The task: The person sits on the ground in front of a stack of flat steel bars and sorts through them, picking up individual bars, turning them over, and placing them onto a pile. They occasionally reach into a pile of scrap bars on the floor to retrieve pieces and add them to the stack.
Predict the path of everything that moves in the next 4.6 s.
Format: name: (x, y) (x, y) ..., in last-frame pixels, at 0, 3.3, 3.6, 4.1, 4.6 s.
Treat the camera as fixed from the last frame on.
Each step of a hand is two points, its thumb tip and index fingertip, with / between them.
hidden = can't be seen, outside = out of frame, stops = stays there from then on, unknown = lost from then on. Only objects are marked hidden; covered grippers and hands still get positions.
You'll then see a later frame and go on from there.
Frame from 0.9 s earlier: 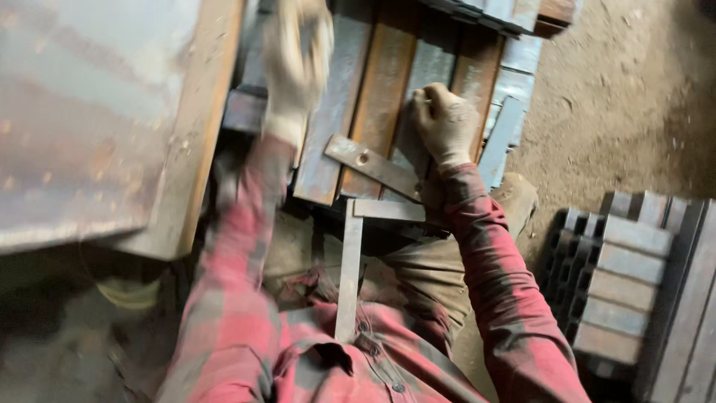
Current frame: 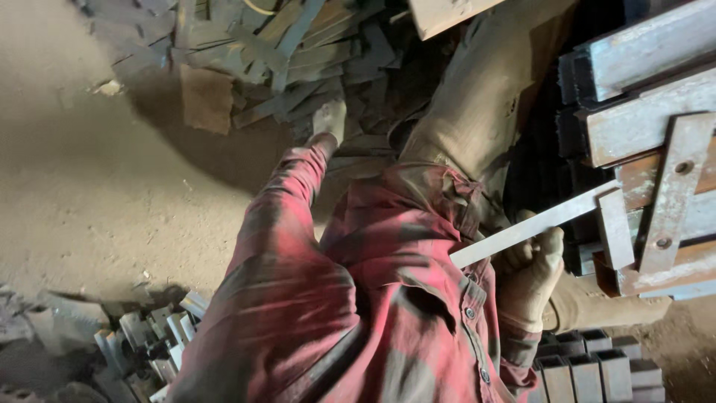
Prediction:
bunch of flat steel strips: hidden (344, 102) (434, 144) (465, 177) (536, 133)
left hand: (349, 122)/(340, 111) (336, 172)/(362, 140) (432, 227)/(469, 173) (450, 217)/(466, 191) (575, 147)/(561, 144)

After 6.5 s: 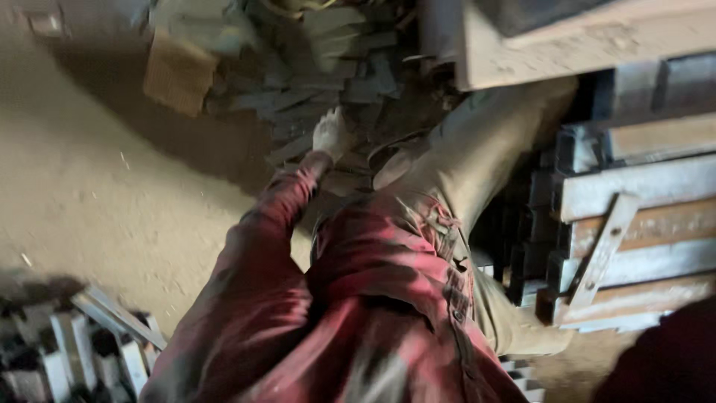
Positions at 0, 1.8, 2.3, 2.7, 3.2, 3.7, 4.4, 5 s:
bunch of flat steel strips: hidden hidden hidden outside (565, 312) (582, 334) outside outside

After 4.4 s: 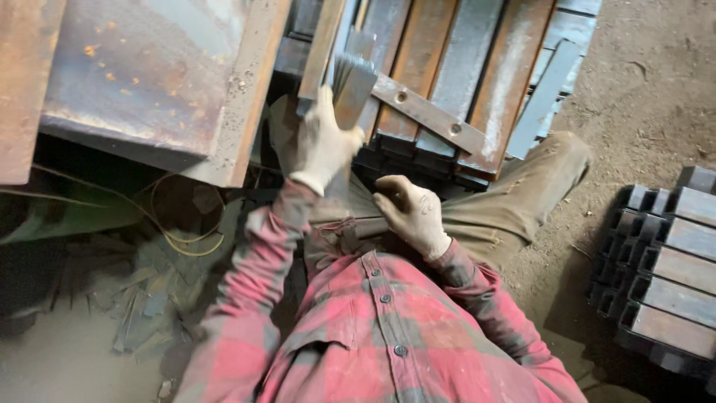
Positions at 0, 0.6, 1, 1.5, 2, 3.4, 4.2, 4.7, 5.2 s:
flat steel bar with two holes: (427, 114) (427, 114) (427, 114) (424, 111) (444, 124) (447, 132) stops
bunch of flat steel strips: (350, 95) (352, 11) (363, 22) (339, 66) stops
blue-grey steel strip: hidden hidden hidden hidden (401, 37) (460, 81) (459, 94) (454, 111) (453, 111)
left hand: (357, 127)/(327, 89) (360, 38)/outside (375, 55)/outside (365, 95)/(343, 60) (376, 87)/(379, 78) (440, 55)/(441, 43) (399, 88)/(395, 63) (396, 128)/(386, 92) (373, 78)/(348, 44)
right hand: (376, 199)/(381, 184) (401, 183)/(402, 176) (401, 189)/(403, 181) (435, 134)/(453, 114) (475, 144)/(486, 126) (488, 92)/(498, 88) (523, 133)/(523, 117) (521, 150)/(523, 131) (509, 169)/(516, 152)

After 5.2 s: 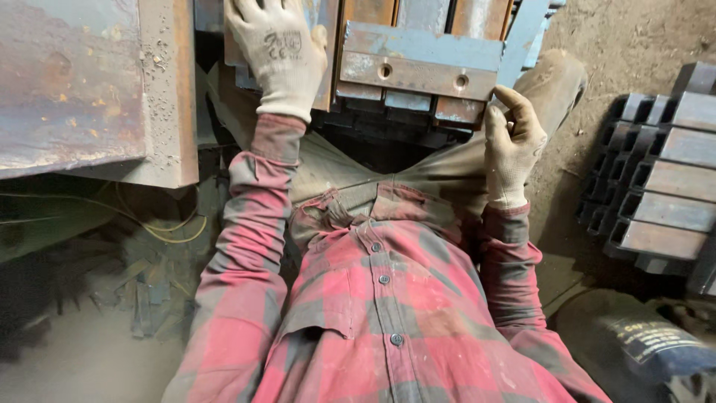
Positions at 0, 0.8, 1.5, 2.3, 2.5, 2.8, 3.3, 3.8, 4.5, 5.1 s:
blue steel strip with rust patches: hidden outside (429, 6) outside outside (431, 16) stops
grey-brown steel strip: hidden hidden hidden hidden hidden hidden hidden hidden (450, 26) (462, 2)
left hand: (321, 19)/outside (394, 5)/outside (332, 33)/outside outside outside outside (348, 6)/outside outside (397, 71)/(390, 73) outside
right hand: (493, 109)/(500, 88) (519, 116)/(522, 102) (521, 19)/(514, 9) outside outside (515, 22)/(508, 17) (510, 33)/(507, 10) (511, 46)/(508, 33) (498, 49)/(441, 62) (484, 17)/(482, 45)

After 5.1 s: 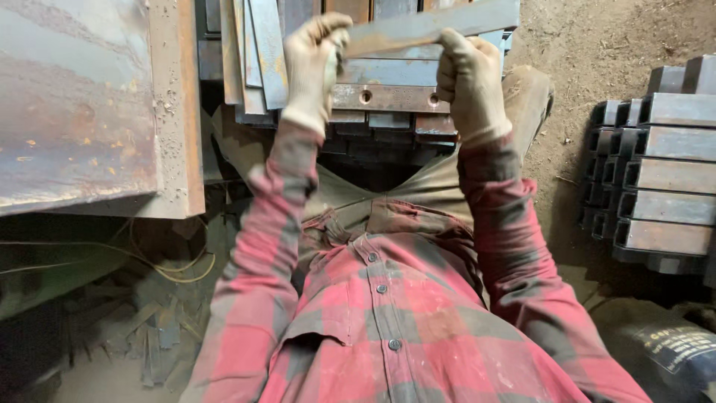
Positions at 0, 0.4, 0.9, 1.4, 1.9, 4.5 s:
grey-brown steel strip: (425, 28) (403, 16) (405, 19) (401, 18) (396, 22) (396, 22)
left hand: (340, 31)/(348, 19) outside (331, 28)/(330, 24) (326, 29)/(328, 22) (269, 19)/(246, 8) outside
right hand: (445, 38)/(447, 61) (514, 18)/(503, 16) (484, 31)/(478, 18) (482, 36)/(476, 15) (481, 123)/(476, 108) (481, 1)/(489, 10)

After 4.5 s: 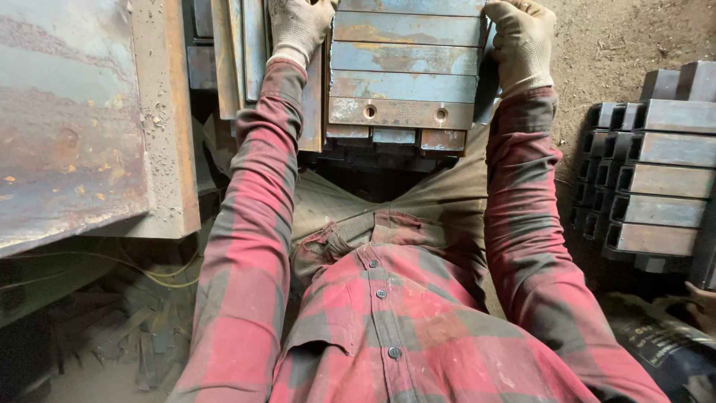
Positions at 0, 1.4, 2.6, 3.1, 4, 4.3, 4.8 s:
left hand: outside (320, 31)/(328, 12) (322, 30)/(324, 28) (317, 45)/(312, 23) (322, 77)/(320, 40) (314, 79)/(313, 48) (318, 91)/(315, 58)
right hand: (493, 7)/(501, 18) (488, 3)/(484, 22) (492, 1)/(489, 30) (494, 39)/(485, 43) (482, 50)/(479, 54) (488, 65)/(481, 67) (505, 90)/(502, 82)

